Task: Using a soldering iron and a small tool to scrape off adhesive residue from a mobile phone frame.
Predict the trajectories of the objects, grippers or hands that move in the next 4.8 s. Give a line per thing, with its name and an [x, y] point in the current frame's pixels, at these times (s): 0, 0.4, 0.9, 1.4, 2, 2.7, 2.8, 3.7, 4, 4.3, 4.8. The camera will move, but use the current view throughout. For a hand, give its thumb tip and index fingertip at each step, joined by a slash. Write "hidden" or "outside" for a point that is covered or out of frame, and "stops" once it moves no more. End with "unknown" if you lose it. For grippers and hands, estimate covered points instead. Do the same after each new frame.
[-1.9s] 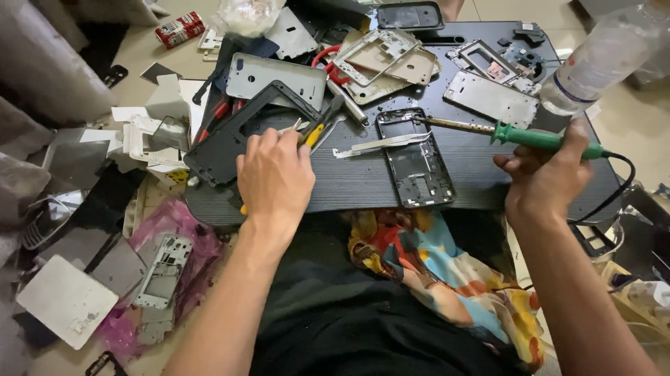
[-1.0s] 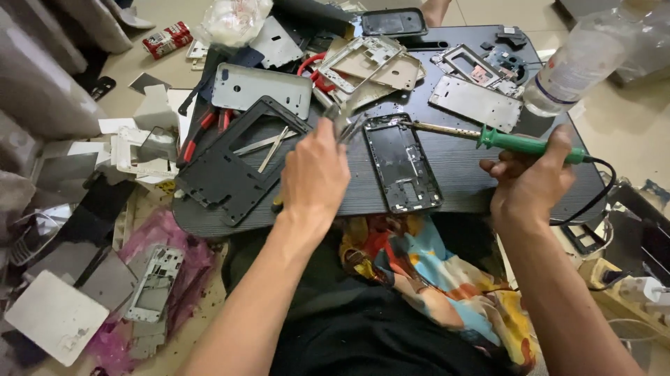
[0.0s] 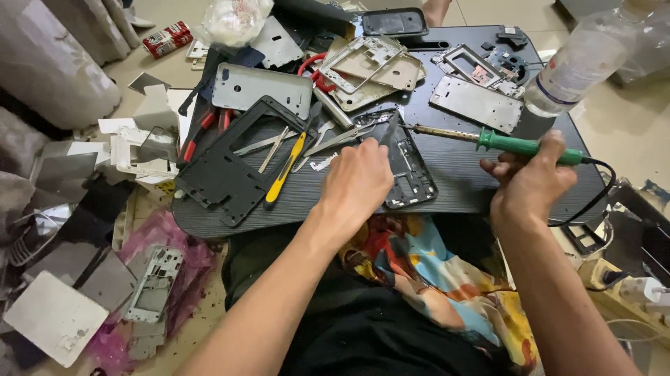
green-handled soldering iron: [495, 140] [495, 140] [487, 138] [389, 139] [345, 129] [343, 132] [349, 134] [390, 157] stops
black phone frame: [399, 159] [395, 157] [395, 157] [390, 155] [401, 206] [403, 204] [407, 182] [423, 152] stops
yellow-handled knife: [371, 165] [327, 150] [278, 124] [280, 149] stops
metal tweezers: [338, 139] [353, 138] [285, 116] [287, 132] stops
large black tablet frame: [244, 160] [244, 160] [223, 158] stops
left hand: [381, 155]/[375, 171] [337, 143]/[334, 130] [286, 127]/[272, 118] [402, 131]/[410, 179] [354, 135]/[364, 159] [346, 137]/[359, 159] [355, 138]/[361, 159] [390, 170]/[382, 168] [389, 171]/[380, 165] [399, 169]/[385, 168] [395, 168]/[380, 167]
right hand: [556, 134]/[539, 147] [561, 131]/[545, 145] [560, 134]/[541, 142] [395, 172]/[408, 133] [429, 224]/[416, 238] [405, 188]/[430, 173] [414, 158]/[426, 157] [445, 127]/[442, 118] [447, 127]/[437, 116] stops

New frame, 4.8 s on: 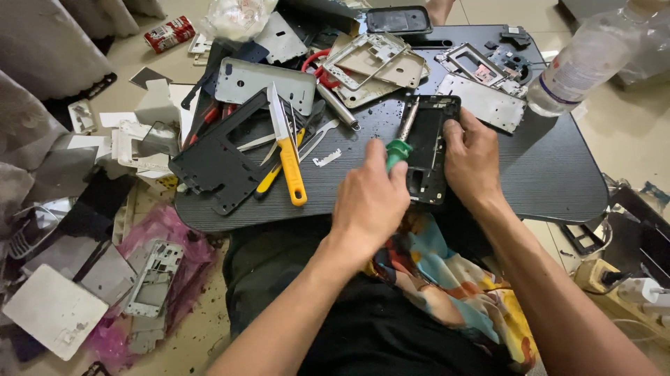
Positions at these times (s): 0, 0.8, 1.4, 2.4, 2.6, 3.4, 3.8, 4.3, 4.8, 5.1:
green-handled soldering iron: [396, 154] [399, 150] [397, 148] [385, 143] [390, 150] [393, 147] [388, 155] [392, 155] [392, 151] [388, 157]
left hand: [401, 166]/[385, 165] [402, 158]/[393, 163] [401, 156]/[390, 167] [368, 140]/[377, 157] [388, 166]/[378, 148] [377, 141]/[392, 160] [390, 158]/[388, 182] [397, 158]/[403, 182] [376, 147]/[401, 167] [393, 164]/[382, 180]

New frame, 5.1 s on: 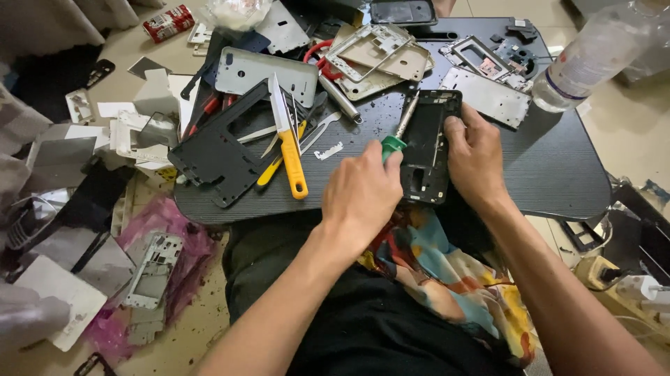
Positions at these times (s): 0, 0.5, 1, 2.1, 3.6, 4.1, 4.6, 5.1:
left hand: [395, 156]/[384, 172] [394, 154]/[374, 160] [399, 157]/[377, 162] [389, 156]/[383, 183] [391, 160]/[369, 158] [383, 149]/[376, 175] [391, 155]/[375, 175] [397, 153]/[379, 171]

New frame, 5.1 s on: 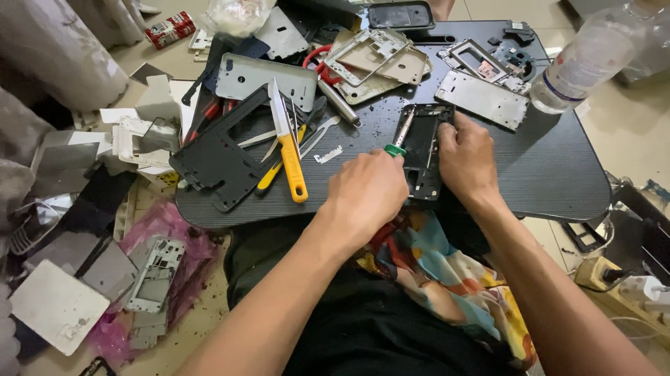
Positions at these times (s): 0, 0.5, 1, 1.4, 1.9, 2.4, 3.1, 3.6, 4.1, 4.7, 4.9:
left hand: [396, 159]/[380, 177] [399, 161]/[380, 180] [395, 159]/[380, 180] [396, 157]/[381, 183] [395, 158]/[383, 187] [395, 159]/[381, 185] [391, 161]/[376, 189] [391, 168]/[377, 193] [393, 169]/[377, 192] stops

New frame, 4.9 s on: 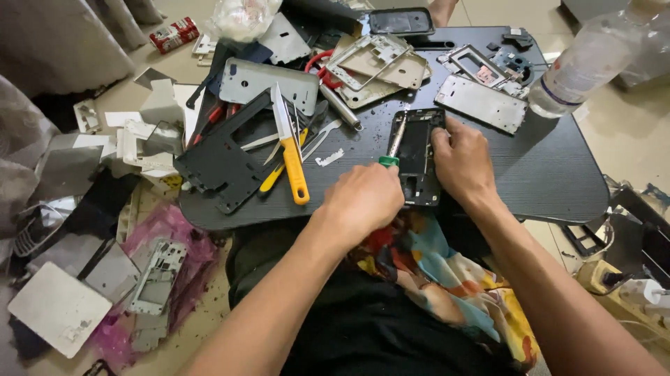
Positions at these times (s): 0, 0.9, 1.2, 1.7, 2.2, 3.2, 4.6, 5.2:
left hand: [390, 168]/[375, 190] [386, 188]/[383, 201] [386, 169]/[374, 196] [387, 167]/[374, 197] [394, 158]/[378, 184] [382, 161]/[373, 193] [381, 160]/[371, 190] [385, 159]/[372, 196]

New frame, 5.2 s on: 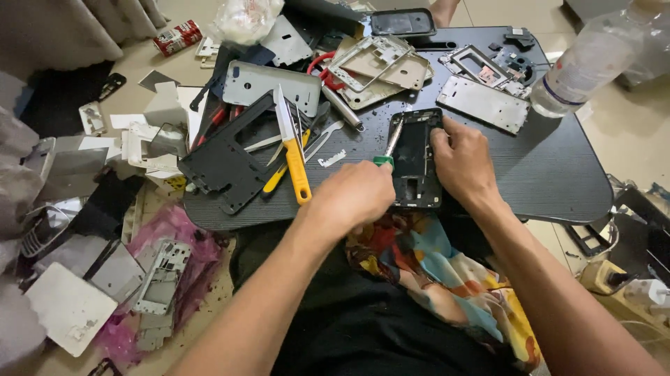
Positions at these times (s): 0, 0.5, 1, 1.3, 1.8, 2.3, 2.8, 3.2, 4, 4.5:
green-handled soldering iron: [382, 162] [382, 161] [381, 160] [377, 160] [383, 159] [380, 146] [384, 151] [385, 152] [391, 156] [391, 155]
left hand: [386, 158]/[374, 194] [386, 163]/[375, 195] [380, 161]/[372, 192] [378, 167]/[367, 188] [369, 174]/[385, 164] [393, 150]/[385, 144] [390, 155]/[393, 152] [392, 157]/[396, 156] [395, 165]/[397, 161] [398, 165]/[398, 162]
right hand: [441, 135]/[437, 120] [438, 137]/[433, 121] [436, 137]/[431, 123] [419, 136]/[431, 114] [425, 139]/[437, 120] [431, 135]/[442, 118] [432, 135]/[435, 117] [433, 133]/[437, 115] [434, 135]/[438, 117] [439, 134]/[445, 117]

